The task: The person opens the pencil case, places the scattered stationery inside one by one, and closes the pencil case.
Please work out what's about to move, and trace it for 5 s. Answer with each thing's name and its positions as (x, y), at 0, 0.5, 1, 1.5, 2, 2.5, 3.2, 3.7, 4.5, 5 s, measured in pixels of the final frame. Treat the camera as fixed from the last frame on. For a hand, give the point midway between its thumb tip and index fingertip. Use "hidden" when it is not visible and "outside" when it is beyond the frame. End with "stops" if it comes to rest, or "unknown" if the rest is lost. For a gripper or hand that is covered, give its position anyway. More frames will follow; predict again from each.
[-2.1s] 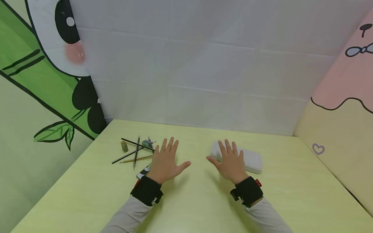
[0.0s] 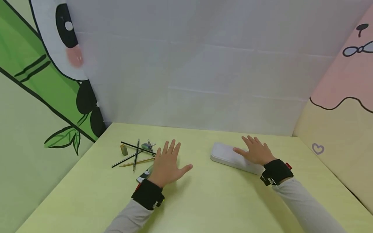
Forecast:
white plastic pencil case: (236, 158) (236, 158) (236, 158) (236, 158) (236, 158) (236, 158) (235, 158) (229, 158) (212, 158) (205, 159)
right hand: (232, 143) (234, 148) (234, 152) (236, 157) (236, 158) (236, 159) (235, 159) (229, 160) (213, 161) (206, 162)

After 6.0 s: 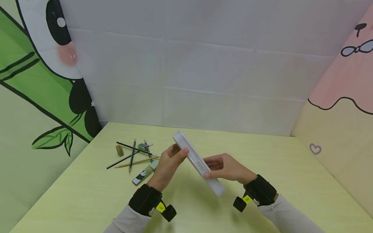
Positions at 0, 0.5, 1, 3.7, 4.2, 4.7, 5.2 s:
white plastic pencil case: (198, 162) (196, 164) (193, 166) hidden (199, 166) (198, 165) (189, 148)

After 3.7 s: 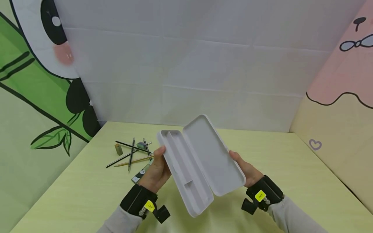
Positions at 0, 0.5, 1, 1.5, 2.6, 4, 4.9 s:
white plastic pencil case: hidden (199, 164) (197, 163) (188, 147) (201, 148) (202, 151) (201, 154)

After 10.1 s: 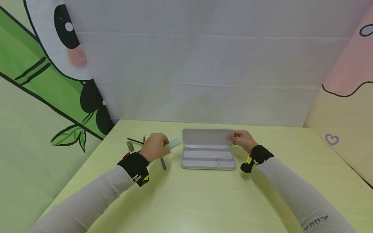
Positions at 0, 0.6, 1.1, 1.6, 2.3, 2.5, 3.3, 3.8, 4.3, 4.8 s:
mint green panda lead refill box: (170, 146) (180, 145) (189, 148) (199, 156) (205, 166) (204, 167) (204, 167) (203, 169) (202, 166) (202, 166)
left hand: (163, 149) (174, 148) (182, 151) (191, 159) (198, 167) (196, 167) (195, 168) (196, 168) (181, 157) (144, 142)
right hand: (221, 136) (221, 136) (221, 139) (221, 142) stops

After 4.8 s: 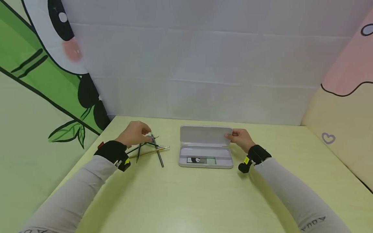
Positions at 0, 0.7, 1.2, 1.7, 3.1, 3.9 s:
small tan eraser: (128, 142) (128, 142) (128, 143) (128, 142) (172, 122) hidden
left hand: (147, 136) (121, 141) (123, 142) (124, 141) (166, 123) unknown

